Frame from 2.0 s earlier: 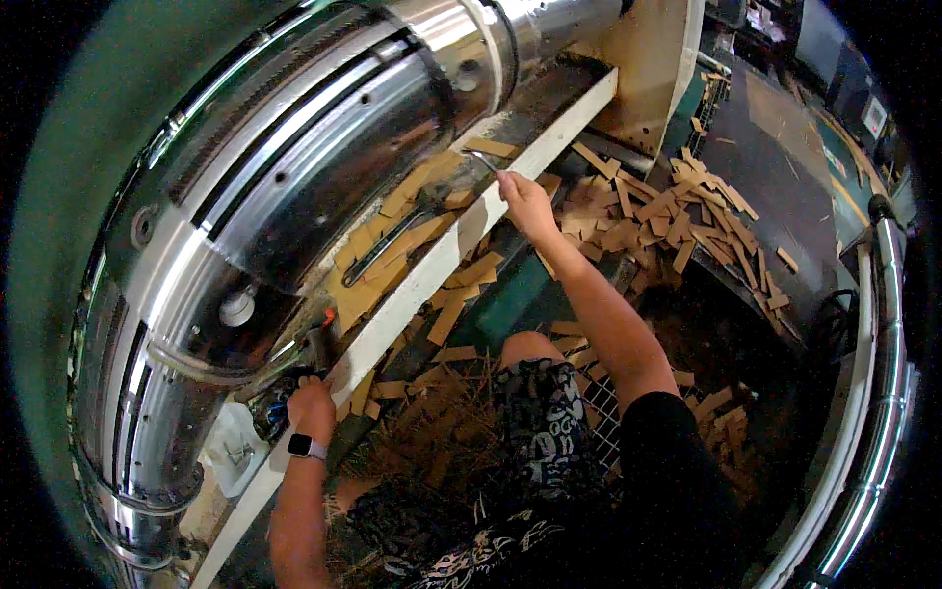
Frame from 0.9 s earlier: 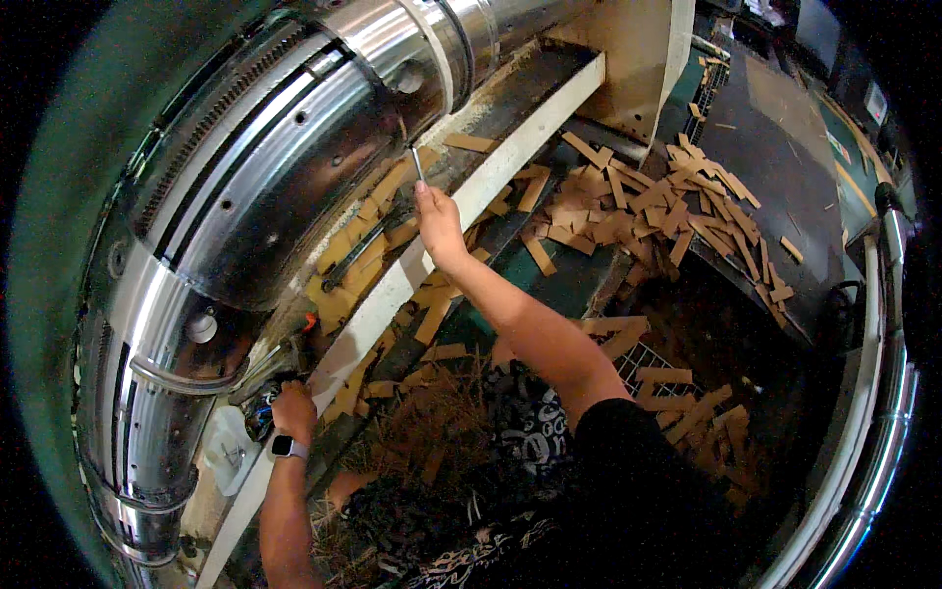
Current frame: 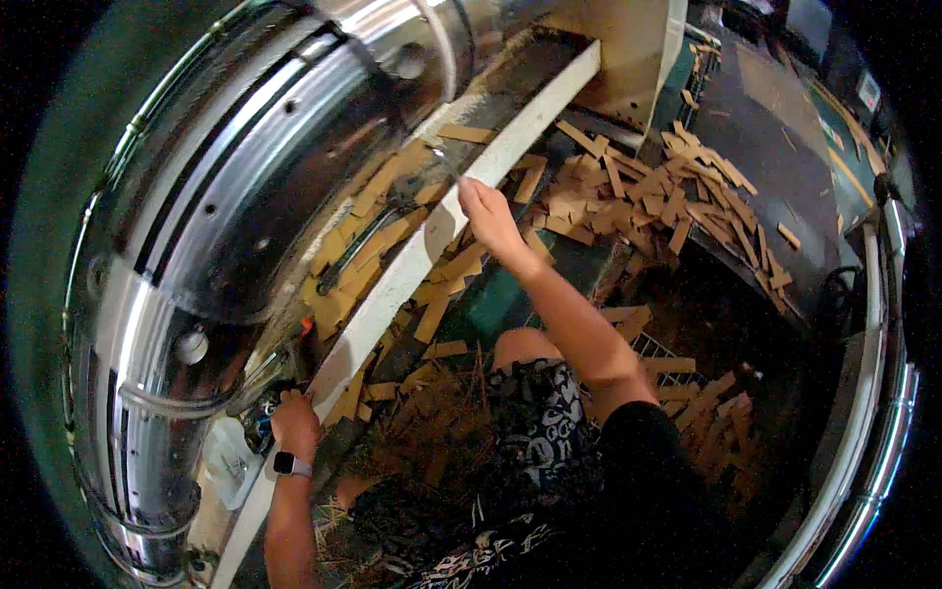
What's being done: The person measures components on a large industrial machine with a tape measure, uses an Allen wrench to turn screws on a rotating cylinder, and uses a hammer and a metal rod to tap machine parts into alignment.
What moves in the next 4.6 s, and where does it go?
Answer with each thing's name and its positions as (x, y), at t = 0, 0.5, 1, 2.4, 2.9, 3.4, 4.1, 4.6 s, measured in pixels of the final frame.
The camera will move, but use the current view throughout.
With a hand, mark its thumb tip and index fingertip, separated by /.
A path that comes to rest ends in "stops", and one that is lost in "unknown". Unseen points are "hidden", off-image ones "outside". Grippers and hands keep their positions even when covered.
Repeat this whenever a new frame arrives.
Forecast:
silver Allen wrench: (450, 168) (425, 137) (423, 133) (415, 151) (460, 129) (459, 134) (435, 128) (437, 120)
left hand: (307, 398)/(298, 403) (306, 399)/(295, 405) (305, 404)/(294, 409) (302, 403)/(294, 408) (320, 387)/(314, 388) (321, 386)/(313, 389) (305, 398)/(295, 406) (303, 401)/(293, 406)
right hand: (462, 183)/(464, 203) (445, 140)/(461, 144) (443, 128)/(464, 128) (433, 161)/(442, 175) (461, 145)/(476, 154) (461, 149)/(468, 169) (458, 134)/(470, 145) (454, 124)/(472, 125)

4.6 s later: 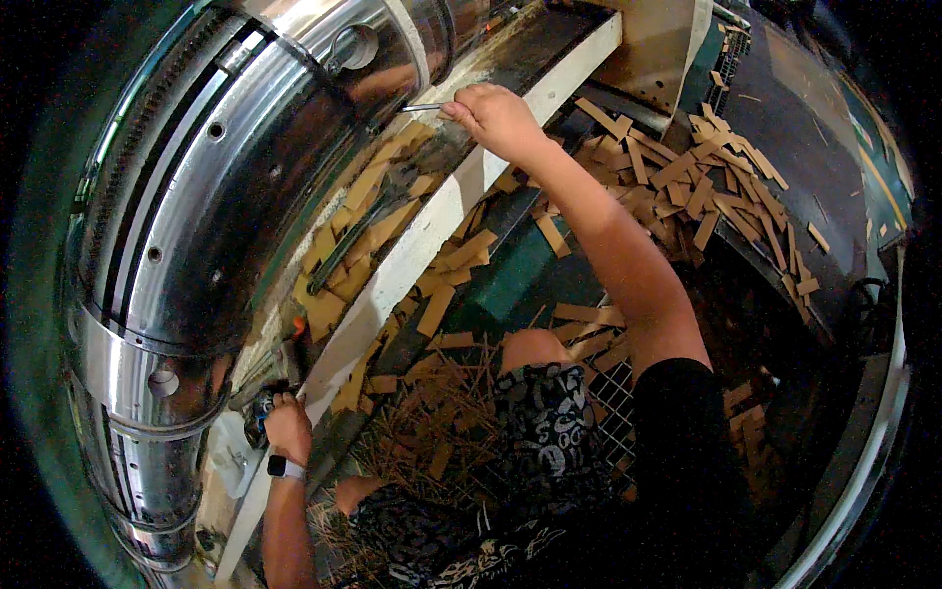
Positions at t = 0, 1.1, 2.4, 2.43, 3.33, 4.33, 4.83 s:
silver Allen wrench: (425, 106) (508, 68) (252, 337) (252, 337) (250, 385) (262, 345) hidden
left hand: (299, 401)/(290, 406) (317, 395)/(311, 394) (313, 385)/(310, 381) stops
right hand: (444, 110)/(467, 110) (510, 85)/(514, 90) (248, 345)/(254, 334) (249, 346)/(254, 334) (234, 377)/(233, 372) (255, 338)/(247, 327) (286, 344)/(271, 331)

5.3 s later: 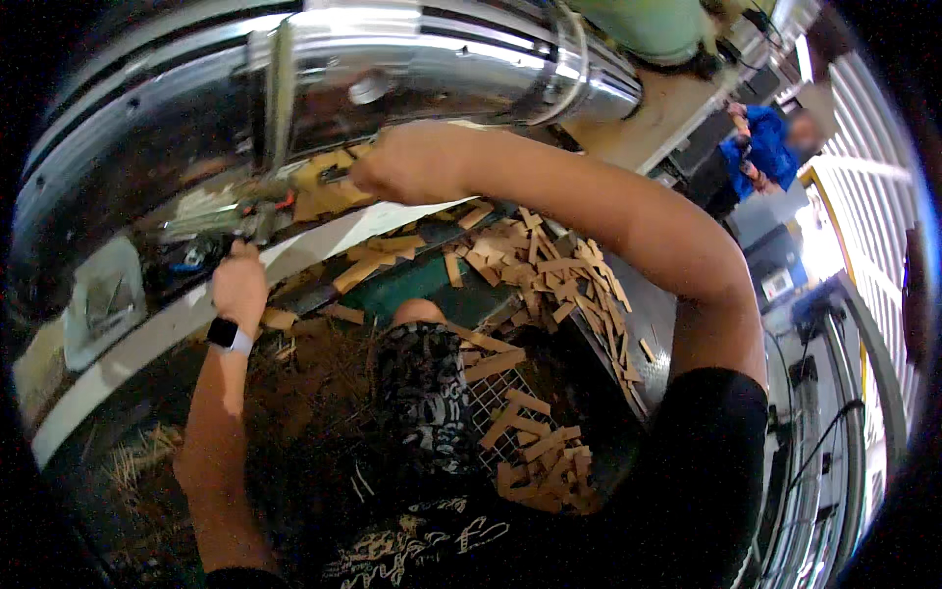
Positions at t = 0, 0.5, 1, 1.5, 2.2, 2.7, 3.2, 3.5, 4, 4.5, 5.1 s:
silver Allen wrench: hidden hidden hidden hidden (398, 145) (377, 165) (357, 188) (355, 188) (352, 189) (348, 199) (344, 209)
left hand: (253, 263)/(248, 250) (253, 264)/(246, 256) (260, 266)/(247, 256) (256, 264)/(249, 250) (257, 263)/(249, 255) (254, 259)/(249, 256) (251, 269)/(241, 253) (249, 271)/(237, 252) (253, 268)/(240, 254) (253, 269)/(243, 257) (218, 304)/(201, 287)
right hand: (384, 196)/(383, 184) (396, 215)/(376, 197) (388, 155)/(390, 158) (393, 143)/(426, 151) (399, 156)/(408, 162) (356, 176)/(366, 172) (357, 171)/(334, 174) (335, 163)/(340, 172) (349, 175)/(333, 177) (325, 162)/(362, 164) (348, 207)/(338, 194)

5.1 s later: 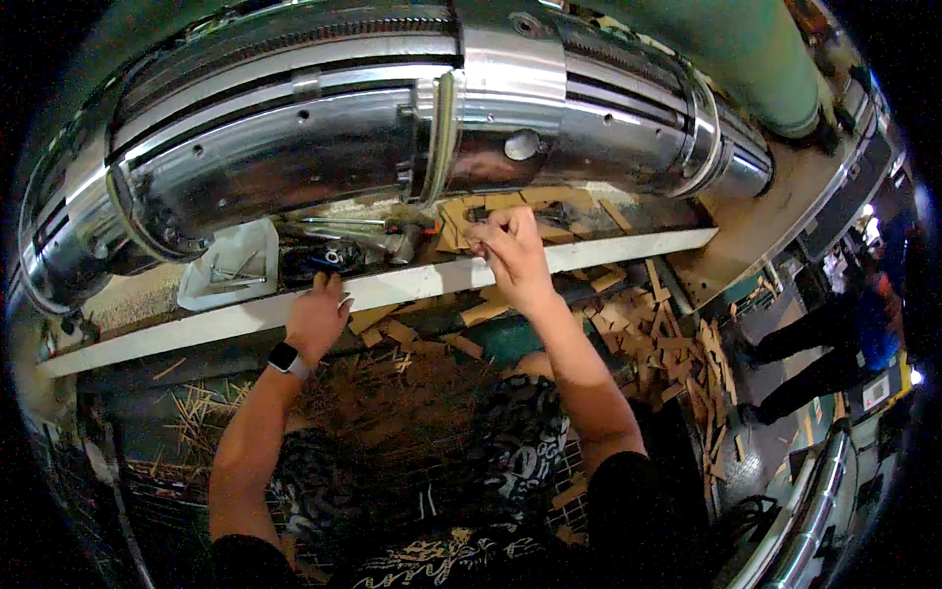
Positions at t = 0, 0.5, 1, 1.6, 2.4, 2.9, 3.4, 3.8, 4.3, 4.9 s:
silver Allen wrench: (483, 247) (504, 204) (491, 215) (482, 225) (500, 205) (500, 210) (493, 212) (493, 218) (488, 241) (494, 206)
left hand: (346, 302)/(333, 283) (321, 286)/(298, 285) (324, 297)/(304, 297) (329, 289)/(306, 289) (329, 293)/(306, 292) (330, 294)/(308, 294) (329, 296)/(308, 295) (322, 304)/(303, 301) (332, 293)/(308, 293) (338, 291)/(313, 290)
right hand: (487, 247)/(479, 233) (517, 213)/(527, 221) (503, 222)/(497, 242) (479, 243)/(468, 259) (514, 208)/(524, 215) (508, 218)/(514, 231) (499, 220)/(499, 245) (506, 221)/(511, 253) (501, 246)/(499, 249) (506, 212)/(519, 209)

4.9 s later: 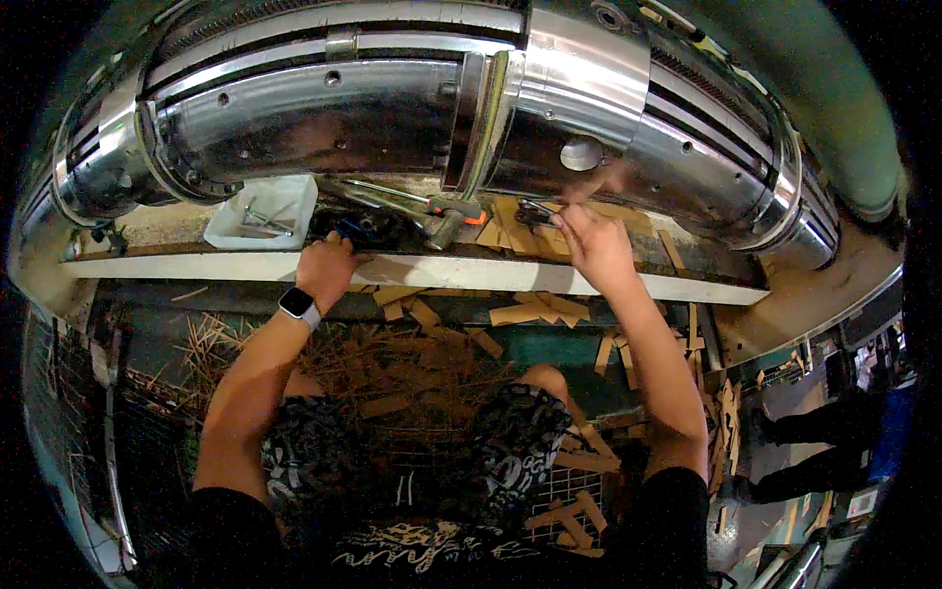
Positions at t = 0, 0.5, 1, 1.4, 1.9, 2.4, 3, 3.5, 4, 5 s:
silver Allen wrench: (545, 212) (535, 215) (536, 215) (540, 204) (534, 207) (512, 218) (473, 240) (521, 221) (531, 209) (516, 225)
left hand: (365, 260)/(340, 253) (360, 260)/(340, 255) (356, 258)/(338, 253) (352, 257)/(333, 252) (354, 258)/(334, 255) (353, 260)/(339, 251) (344, 266)/(333, 261) (355, 264)/(344, 252) stops
right hand: (556, 221)/(570, 222) (548, 229)/(555, 240) (551, 225)/(563, 246) (555, 214)/(561, 214) (552, 218)/(562, 233) (530, 230)/(501, 248) (503, 218)/(450, 218) (528, 239)/(521, 252) (542, 217)/(546, 228) (518, 232)/(519, 267)

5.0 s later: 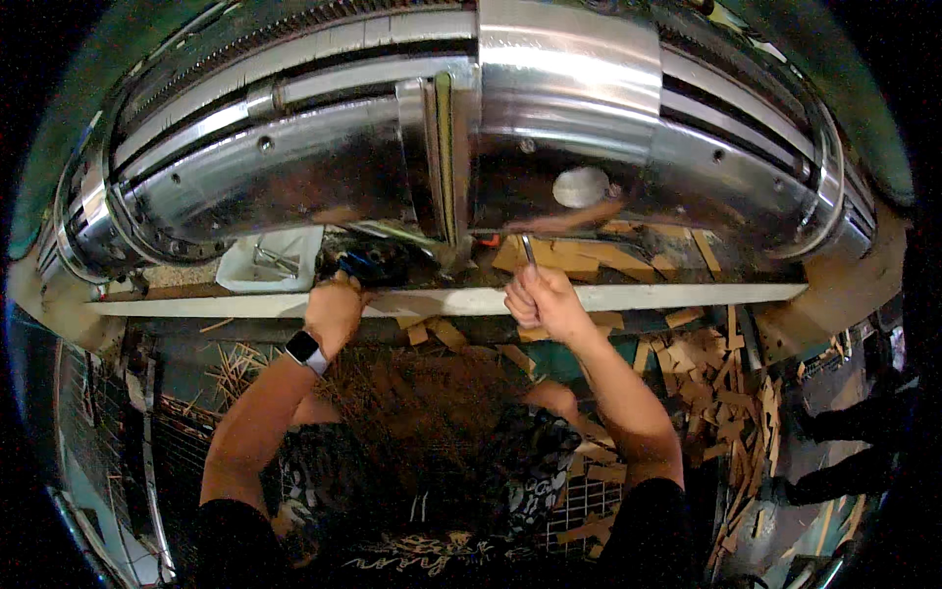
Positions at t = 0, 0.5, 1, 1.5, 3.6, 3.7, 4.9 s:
silver Allen wrench: (530, 255) (519, 249) (570, 242) (565, 250) (178, 295) (179, 298) (163, 308)
left hand: (369, 297)/(349, 294) (370, 292)/(344, 286) (373, 295)/(350, 290) (371, 295)/(350, 291) (222, 303)/(219, 291) (221, 303)/(218, 291) (197, 254)/(202, 257)
right hand: (532, 264)/(537, 301) (532, 276)/(533, 283) (581, 259)/(583, 267) (577, 255)/(569, 284) (183, 269)/(181, 261) (184, 269)/(181, 261) (169, 310)/(159, 288)

